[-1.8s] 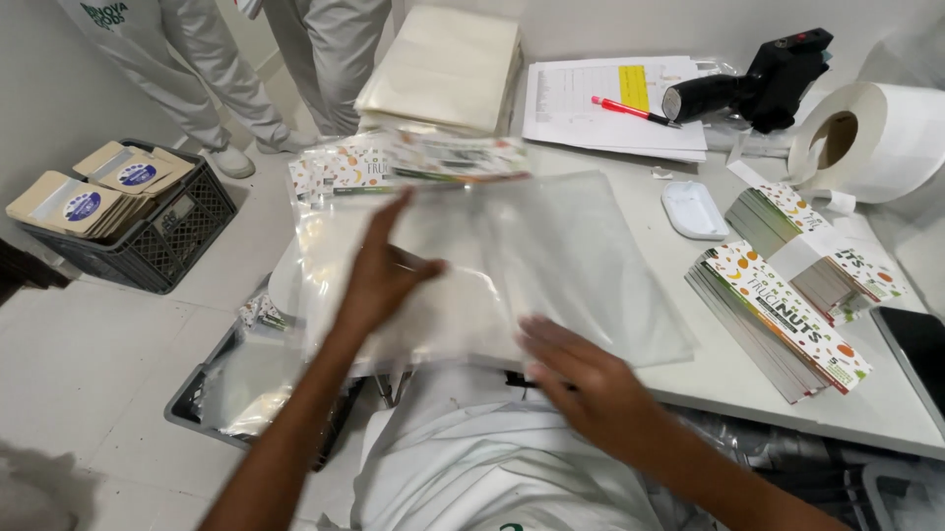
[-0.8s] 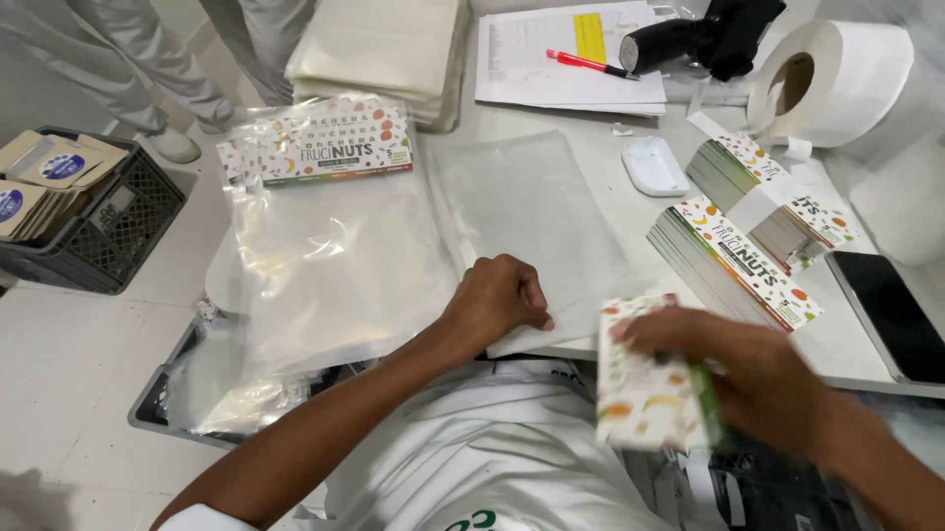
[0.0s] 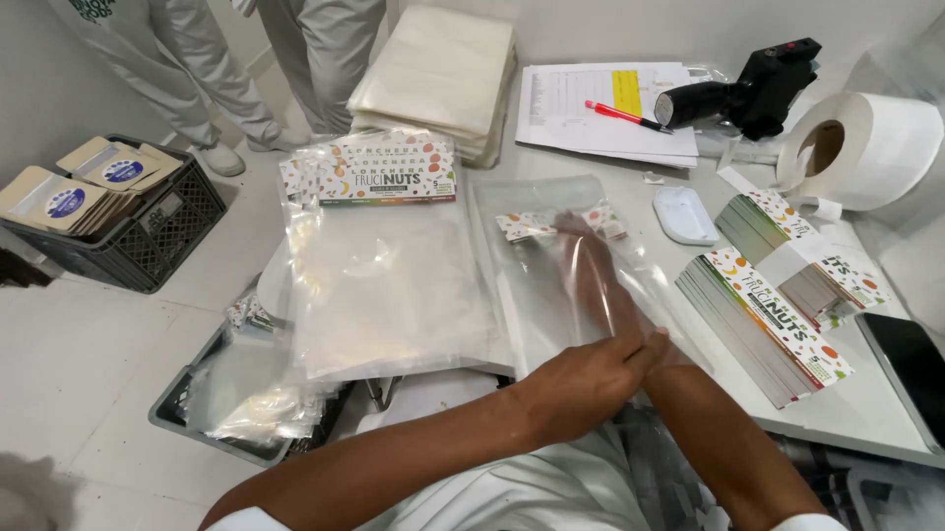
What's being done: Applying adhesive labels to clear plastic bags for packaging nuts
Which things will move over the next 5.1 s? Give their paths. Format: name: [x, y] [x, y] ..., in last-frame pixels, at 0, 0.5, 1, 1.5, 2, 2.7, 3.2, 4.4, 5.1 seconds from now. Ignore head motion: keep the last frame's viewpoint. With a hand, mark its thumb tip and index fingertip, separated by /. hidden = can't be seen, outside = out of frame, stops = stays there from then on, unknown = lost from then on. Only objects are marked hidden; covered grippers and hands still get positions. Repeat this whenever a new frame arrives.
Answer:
clear plastic bag: [583, 288] [570, 300] [393, 259] [394, 257] [394, 257] [394, 257] [394, 257] hidden hidden
printed FruciNuts label card: [561, 226] [551, 222] [384, 160] [392, 164] [392, 164] [392, 164] [392, 164] hidden hidden
clear plastic bag: hidden hidden [569, 282] [574, 277] [576, 284] [570, 275] [583, 294] [378, 256] [378, 256]
printed FruciNuts label card: [777, 313] [777, 313] [777, 313] [777, 313] [766, 309] [590, 291] [557, 235] [370, 168] [370, 168]
printed FruciNuts label card: hidden hidden hidden hidden hidden [773, 323] [773, 323] [747, 303] [775, 281]
left hand: [623, 367]/[647, 352] [595, 342]/[563, 277] [367, 269]/[347, 190] [523, 389]/[547, 389] [585, 363]/[552, 353] [594, 340]/[611, 323] [607, 374]/[640, 344] [514, 328]/[502, 274] [592, 357]/[562, 346]
right hand: [573, 286]/[571, 250] [544, 252]/[573, 222] [675, 325]/[669, 302] [782, 358]/[770, 344] [776, 340]/[775, 350] [601, 330]/[587, 290] [554, 258]/[568, 236] [773, 350]/[766, 331] [817, 308]/[813, 289]

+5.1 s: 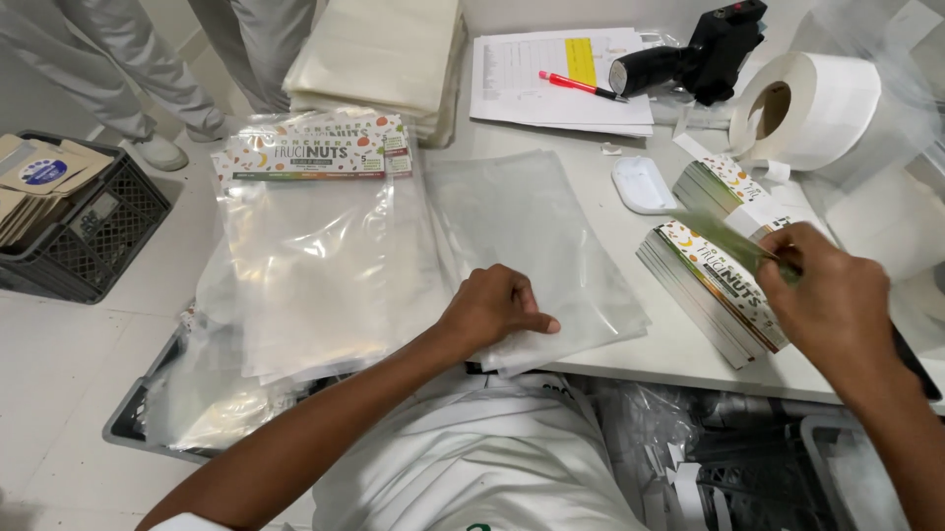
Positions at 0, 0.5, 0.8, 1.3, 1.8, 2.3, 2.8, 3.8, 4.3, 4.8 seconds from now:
clear plastic bag: [534, 258] [529, 249] [552, 266] [538, 274] [542, 298] [365, 250] [322, 269] stops
printed FruciNuts label card: [731, 243] [570, 288] [528, 206] [508, 198] [504, 211] [363, 136] [301, 192] stops
printed FruciNuts label card: hidden [724, 278] [724, 278] [724, 278] [724, 278] [724, 278] [724, 278] [708, 261] [607, 393] [547, 267]
left hand: [558, 332]/[528, 324] [569, 320]/[583, 304] [591, 339]/[618, 310] [608, 370]/[586, 302] [522, 313]/[477, 252] [324, 271]/[311, 192] [478, 315]/[464, 263] [526, 367]/[548, 336] [552, 348]/[525, 334] [566, 334]/[597, 307]
right hand: [772, 266]/[768, 247] [595, 316]/[574, 309] [551, 271]/[549, 256] [501, 227]/[536, 202] [502, 249]/[528, 231] [488, 394]/[468, 374] [741, 309]/[731, 296] [732, 293]/[727, 283] [643, 390]/[606, 381] [573, 281]/[558, 248]

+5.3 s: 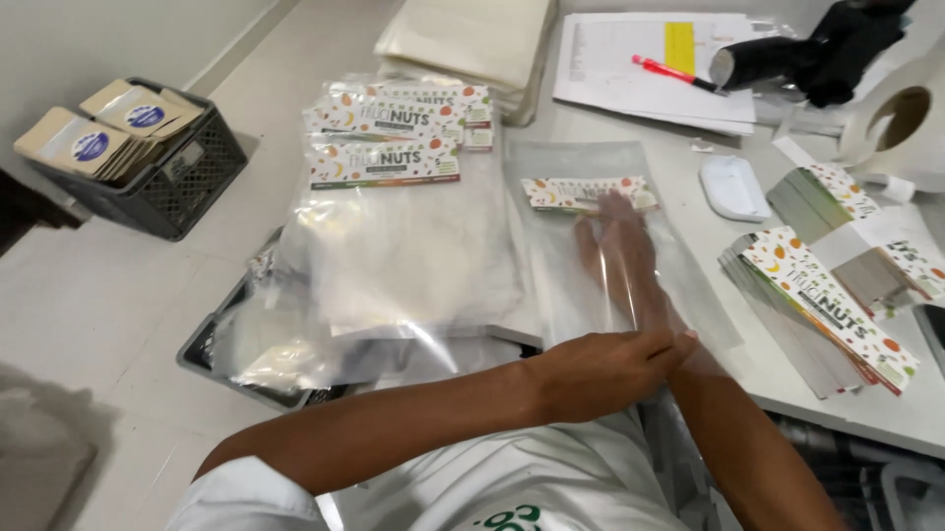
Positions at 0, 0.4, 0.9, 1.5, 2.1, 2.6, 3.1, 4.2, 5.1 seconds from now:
clear plastic bag: [613, 280] [597, 274] [408, 230] [395, 232] [395, 232] [395, 232] [395, 232] [395, 232] hidden
printed FruciNuts label card: [588, 193] [555, 156] [381, 137] [387, 134] [387, 134] [387, 134] [387, 134] [387, 134] hidden
clear plastic bag: hidden hidden [614, 251] [614, 251] [614, 251] [609, 243] [615, 245] [628, 273] [426, 222]
printed FruciNuts label card: [830, 307] [830, 307] [830, 307] [830, 307] [817, 274] [743, 397] [692, 399] [603, 208] [412, 113]
left hand: [640, 371]/[682, 340] [554, 238]/[485, 211] [359, 181]/[297, 149] [559, 284]/[546, 243] [556, 341]/[590, 329] [567, 325]/[581, 326] [610, 301]/[617, 285] [665, 375]/[715, 340] [371, 220]/[346, 140]
right hand: [572, 225]/[600, 201] [541, 218]/[576, 157] [580, 371]/[571, 321] [803, 326]/[825, 337] [835, 321]/[843, 328] [702, 408]/[676, 361] [659, 409]/[637, 367] [613, 222]/[609, 217] [765, 304]/[800, 303]

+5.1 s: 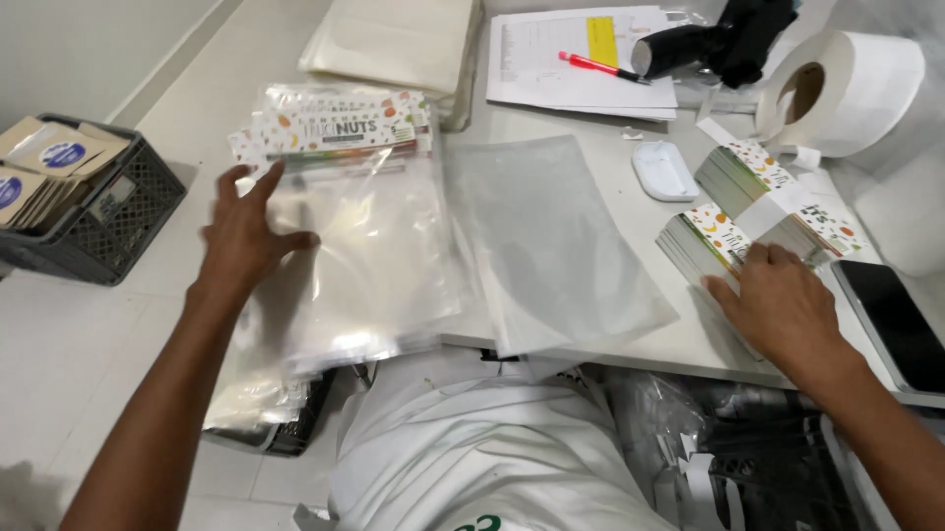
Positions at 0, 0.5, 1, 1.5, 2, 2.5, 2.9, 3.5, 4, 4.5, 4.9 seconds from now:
clear plastic bag: [369, 236] [349, 244] [349, 244] [349, 244] [349, 244] [349, 244] [349, 244] hidden hidden hidden hidden
clear plastic bag: [558, 243] [557, 241] [556, 237] [549, 240] [562, 248] [562, 270] [572, 268] [354, 233] [327, 246] stops
printed FruciNuts label card: [731, 243] [731, 243] [739, 250] [664, 379] [553, 214] [532, 182] [534, 162] [336, 125] [336, 144] stops
printed FruciNuts label card: hidden hidden hidden [751, 262] [751, 262] [751, 262] [751, 262] [751, 262] [751, 262] [738, 243] [734, 251]
left hand: [315, 239]/[278, 160] [520, 373]/[548, 372] [510, 348]/[551, 319] [554, 300]/[555, 285] [596, 323]/[623, 298] [611, 351]/[621, 310] [552, 262]/[472, 201] [311, 209]/[266, 145] [517, 344]/[535, 354] [572, 316]/[538, 308] [566, 313]/[559, 308]
right hand: [706, 277]/[738, 273] [756, 303]/[752, 280] [751, 285]/[758, 305] [651, 370]/[629, 338] [561, 264]/[562, 226] [519, 220]/[552, 187] [502, 238]/[531, 173] [724, 283]/[761, 286] [753, 295]/[754, 307] [765, 276]/[771, 302] [740, 287]/[747, 294]

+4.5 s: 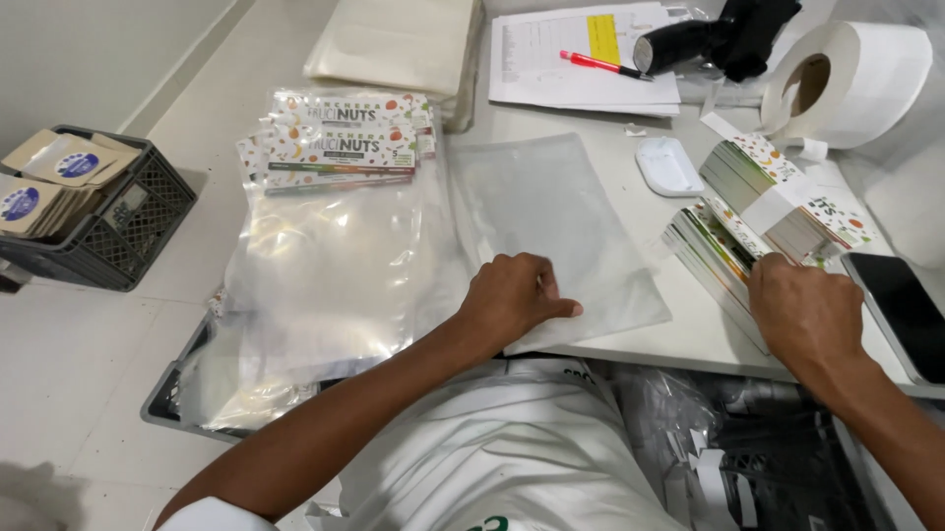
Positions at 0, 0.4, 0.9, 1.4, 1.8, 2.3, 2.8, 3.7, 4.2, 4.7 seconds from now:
clear plastic bag: [554, 240] [555, 236] [555, 235] [553, 235] [552, 236] [545, 233] [570, 259] [374, 225] [363, 237] [363, 237]
printed FruciNuts label card: [741, 236] [738, 244] [738, 234] [738, 235] [658, 404] [590, 287] [545, 190] [370, 124] [353, 143] [353, 143]
printed FruciNuts label card: hidden hidden hidden hidden [751, 249] [751, 249] [751, 249] [751, 249] [751, 249] [738, 230]
left hand: [579, 313]/[545, 307] [573, 311]/[566, 307] [538, 327]/[539, 335] [532, 321]/[538, 328] [555, 302]/[548, 315] [576, 308]/[604, 279] [598, 342]/[655, 296] [347, 245]/[318, 163] [557, 352]/[551, 311] [574, 330]/[547, 319]
right hand: [774, 271]/[781, 297] [748, 282]/[755, 289] [767, 272]/[770, 290] [764, 261]/[762, 268] [650, 399]/[621, 377] [611, 290]/[576, 280] [580, 199]/[576, 179] [687, 280]/[702, 263] [761, 281]/[765, 299] [757, 265]/[759, 272]

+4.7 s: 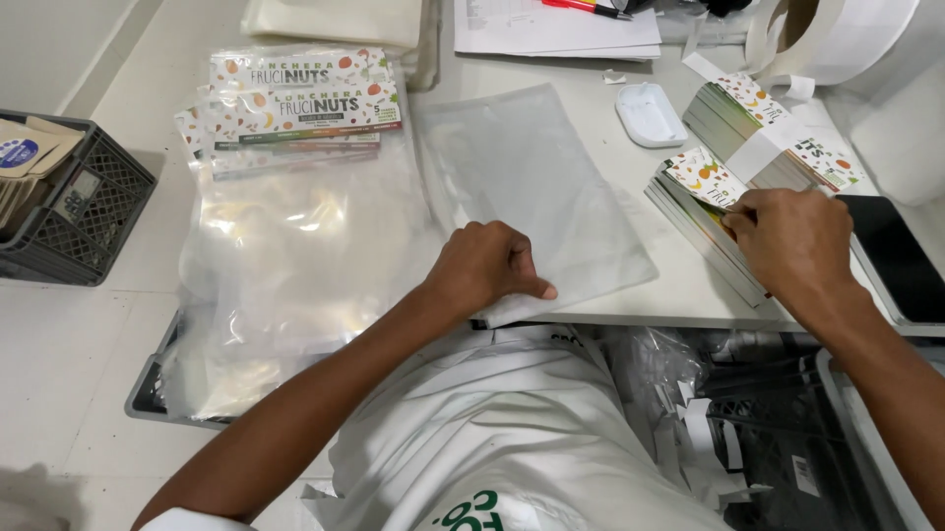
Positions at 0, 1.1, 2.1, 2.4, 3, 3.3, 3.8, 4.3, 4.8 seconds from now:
clear plastic bag: [532, 204] [540, 195] [433, 225] [319, 219] [298, 226] stops
printed FruciNuts label card: [712, 181] [540, 187] [412, 85] [288, 110] stops
clear plastic bag: hidden hidden [540, 205] [540, 205] [524, 202] [518, 201] [521, 203] [546, 227] [523, 230]
printed FruciNuts label card: hidden [734, 226] [734, 226] [734, 226] [728, 199] [602, 401] [541, 215] [526, 152] [462, 117]
left hand: [548, 298]/[519, 288] [567, 277]/[588, 248] [428, 232]/[376, 138] [263, 237]/[227, 160] [498, 312]/[511, 328] [546, 288]/[524, 284] [561, 273]/[584, 243] [579, 300]/[609, 275] [531, 242]/[460, 177]
right hand: [735, 215]/[738, 223] [574, 206]/[555, 197] [489, 295]/[485, 252] [694, 232]/[732, 234] [751, 213]/[748, 197] [621, 347]/[591, 339] [575, 233]/[567, 220] [538, 181]/[543, 163] [487, 173]/[503, 126]

